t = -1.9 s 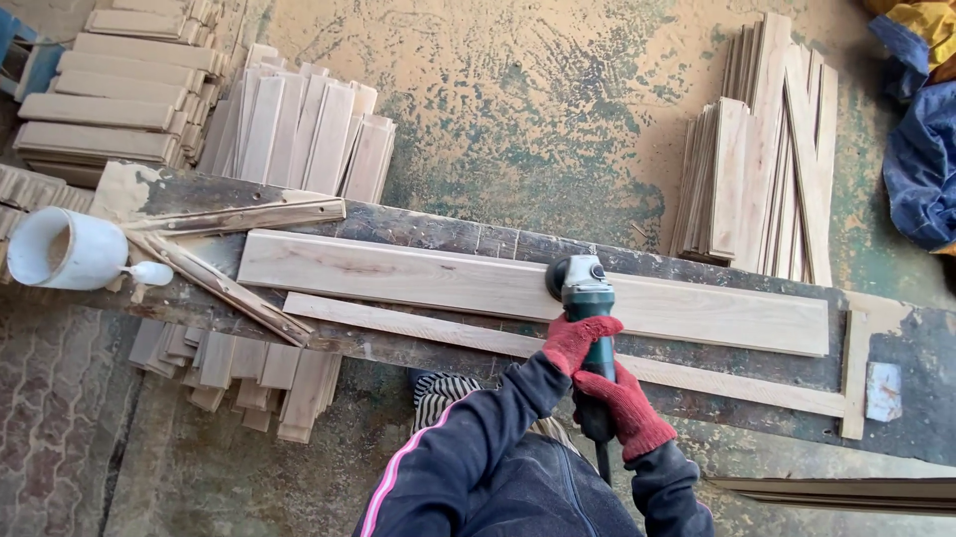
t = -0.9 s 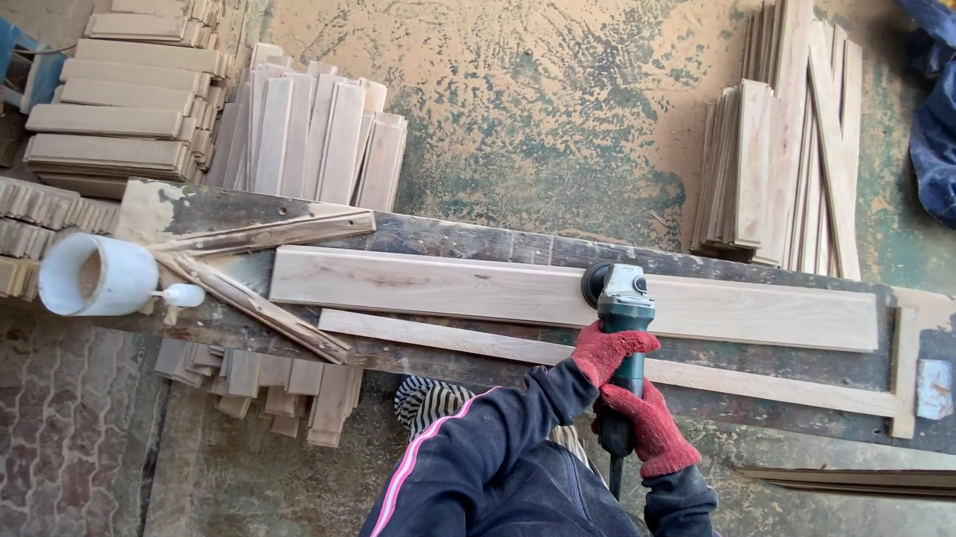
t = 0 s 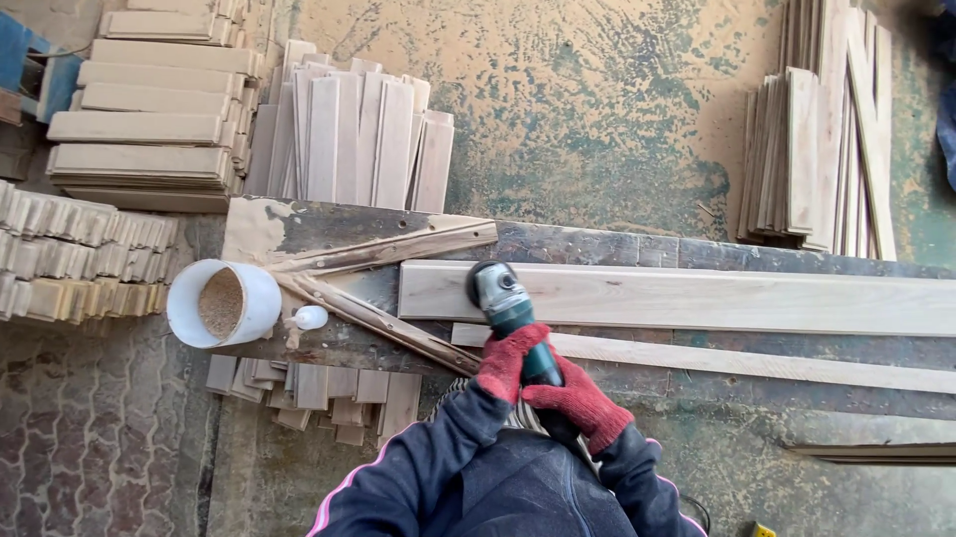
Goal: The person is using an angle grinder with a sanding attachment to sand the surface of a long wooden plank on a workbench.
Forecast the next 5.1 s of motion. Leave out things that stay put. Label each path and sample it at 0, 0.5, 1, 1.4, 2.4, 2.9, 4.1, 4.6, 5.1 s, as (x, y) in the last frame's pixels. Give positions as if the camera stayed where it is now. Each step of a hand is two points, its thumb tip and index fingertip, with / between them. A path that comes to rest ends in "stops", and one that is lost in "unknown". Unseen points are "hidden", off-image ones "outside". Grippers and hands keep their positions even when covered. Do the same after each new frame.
green angle grinder with sanding disc: (523, 342) (633, 360) (555, 350) (683, 360) (598, 354) (697, 371) (524, 331) (685, 348) (563, 346)
left hand: (546, 329)/(533, 327) (661, 366)/(644, 349) (577, 339)/(563, 342) (705, 362)/(678, 345) (623, 353)/(606, 343) (734, 377)/(712, 360) (549, 322)/(530, 318) (720, 352)/(697, 338) (584, 344)/(574, 336)
right hand: (508, 400)/(523, 376) (621, 408)/(617, 403) (550, 406)/(559, 385) (661, 399)/(664, 391) (598, 408)/(590, 382) (684, 420)/(674, 406) (507, 388)/(522, 366) (673, 393)/(662, 387) (564, 403)/(560, 379)

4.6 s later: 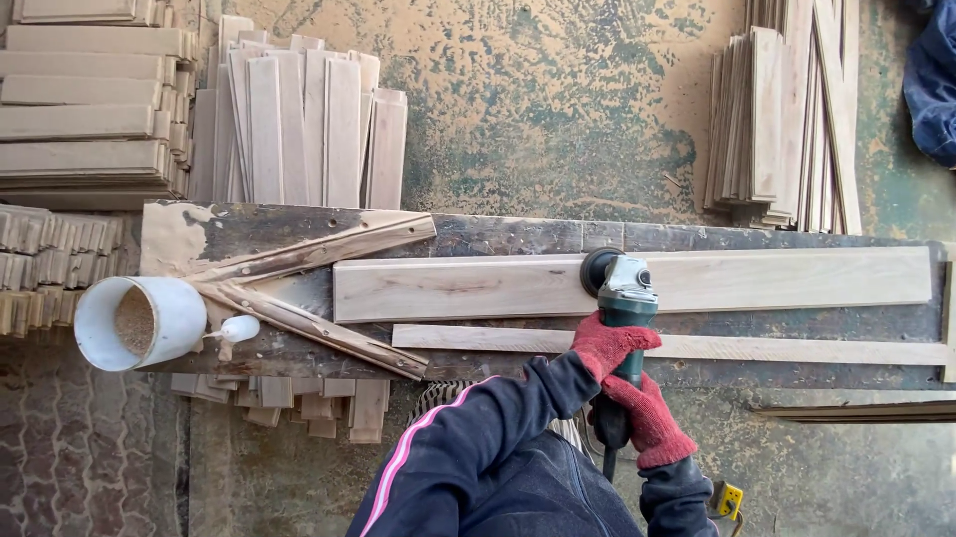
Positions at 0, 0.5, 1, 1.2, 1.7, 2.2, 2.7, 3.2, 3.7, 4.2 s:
green angle grinder with sanding disc: (623, 337) (496, 346) (445, 360) (510, 358) (431, 347) (629, 326) (674, 331) (563, 355) (776, 435) outside
left hand: (651, 341)/(634, 325) (513, 344)/(506, 335) (471, 348)/(460, 343) (533, 358)/(517, 340) (451, 332)/(438, 333) (649, 325)/(625, 312) (707, 334)/(684, 319) (568, 352)/(570, 354) (755, 428)/(747, 409) outside
right hand: (612, 382)/(605, 376) (499, 405)/(498, 378) (416, 421)/(440, 395) (478, 415)/(495, 405) (417, 405)/(434, 378) (612, 365)/(618, 357) (667, 379)/(657, 366) (598, 417)/(569, 377) (825, 525)/(760, 467) outside/(922, 514)

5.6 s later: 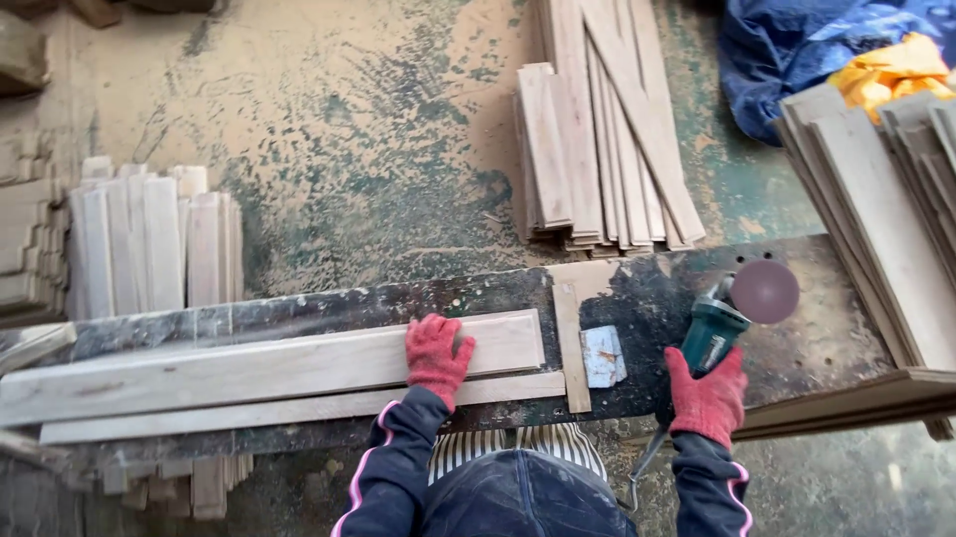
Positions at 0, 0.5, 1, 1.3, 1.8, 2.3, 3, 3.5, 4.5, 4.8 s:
long wide wooden plank: (272, 368) (332, 379) (234, 375) stops
small pale blue sandpaper piece: (602, 357) hidden hidden hidden hidden hidden hidden hidden hidden (17, 406)
left hand: (476, 341)/(460, 325) (456, 386)/(436, 373) outside/(274, 528) outside (89, 456)/(76, 446) (56, 442)/(27, 421) (67, 444)/(40, 424) (83, 437)/(64, 421) (76, 419)/(61, 421) (72, 421)/(60, 421)

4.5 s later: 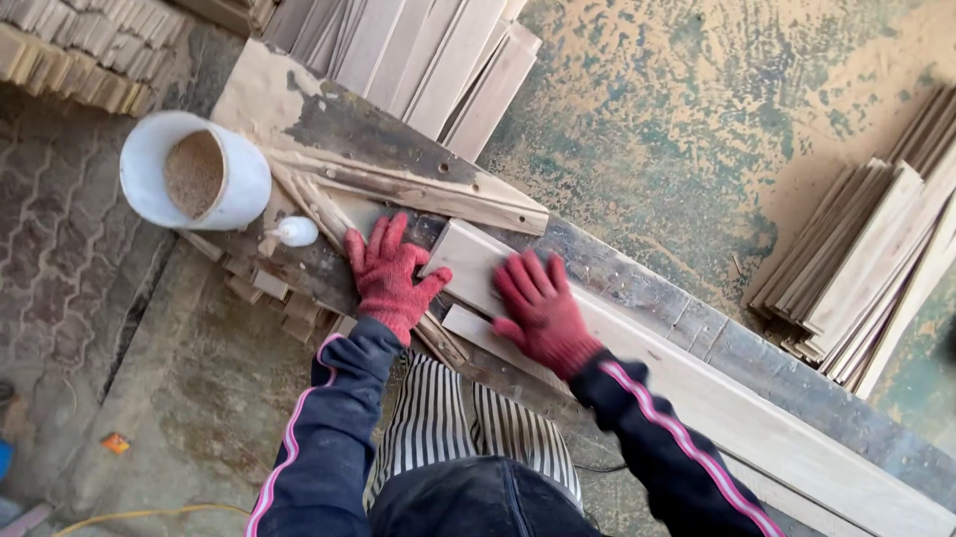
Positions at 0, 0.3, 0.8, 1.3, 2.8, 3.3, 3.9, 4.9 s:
left hand: (447, 275)/(421, 260) (445, 275)/(429, 263) (451, 268)/(434, 247) (450, 275)/(427, 251) (445, 265)/(440, 267) (443, 264)/(442, 267) (432, 271)/(434, 251) (440, 276)/(430, 271)
right hand: (489, 336)/(496, 270) (624, 400)/(629, 349) (600, 372)/(601, 312) (439, 308)/(438, 235) (428, 350)/(424, 276) (446, 349)/(449, 281) (554, 398)/(577, 373) (400, 283)/(412, 237)

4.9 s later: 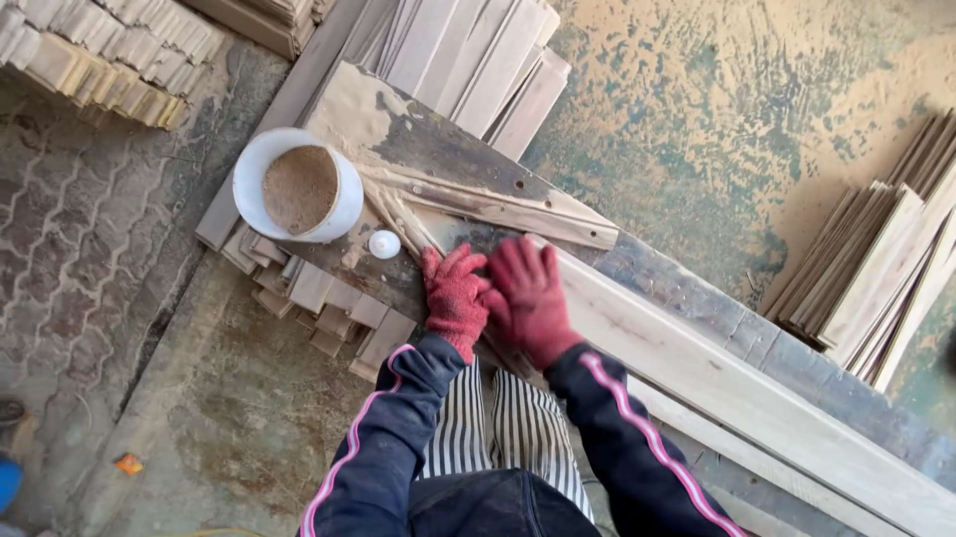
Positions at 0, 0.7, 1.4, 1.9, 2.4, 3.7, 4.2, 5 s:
left hand: (497, 292)/(489, 287) (497, 301)/(500, 285) (492, 301)/(495, 284) (466, 291)/(468, 277) (471, 296)/(473, 281) (492, 290)/(492, 273) (474, 289)/(474, 273) (485, 301)/(488, 292)
right hand: (476, 298)/(489, 254) (704, 416)/(745, 400) (693, 414)/(725, 392) (685, 420)/(725, 404) (614, 361)/(646, 332) (671, 434)/(693, 389) (577, 382)/(597, 328) (653, 378)/(692, 366)

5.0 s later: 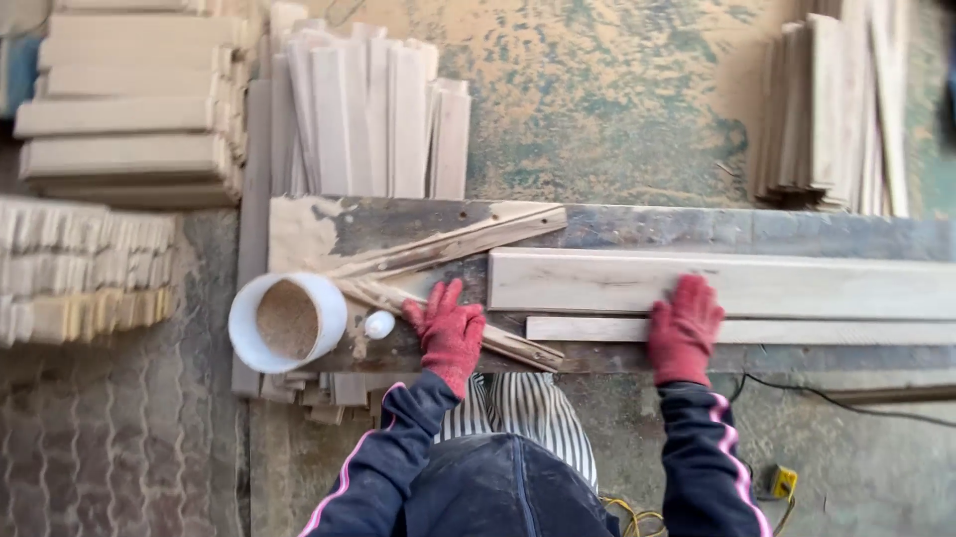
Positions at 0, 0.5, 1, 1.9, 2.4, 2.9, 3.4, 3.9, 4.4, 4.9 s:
left hand: (483, 319)/(481, 310) (535, 290)/(541, 269) (569, 296)/(559, 256) (578, 298)/(558, 257) (579, 308)/(560, 268) (698, 294)/(658, 256) (692, 310)/(653, 261) (693, 313)/(651, 261) (692, 306)/(650, 255) (697, 301)/(655, 252)
right hand: (657, 303)/(685, 273) (639, 306)/(658, 280) (651, 303)/(661, 267) (807, 269)/(836, 258) (847, 306)/(856, 285) (827, 331)/(807, 298) (813, 344)/(778, 310) (789, 353)/(768, 310) (774, 350)/(764, 307) (797, 314)/(821, 280)

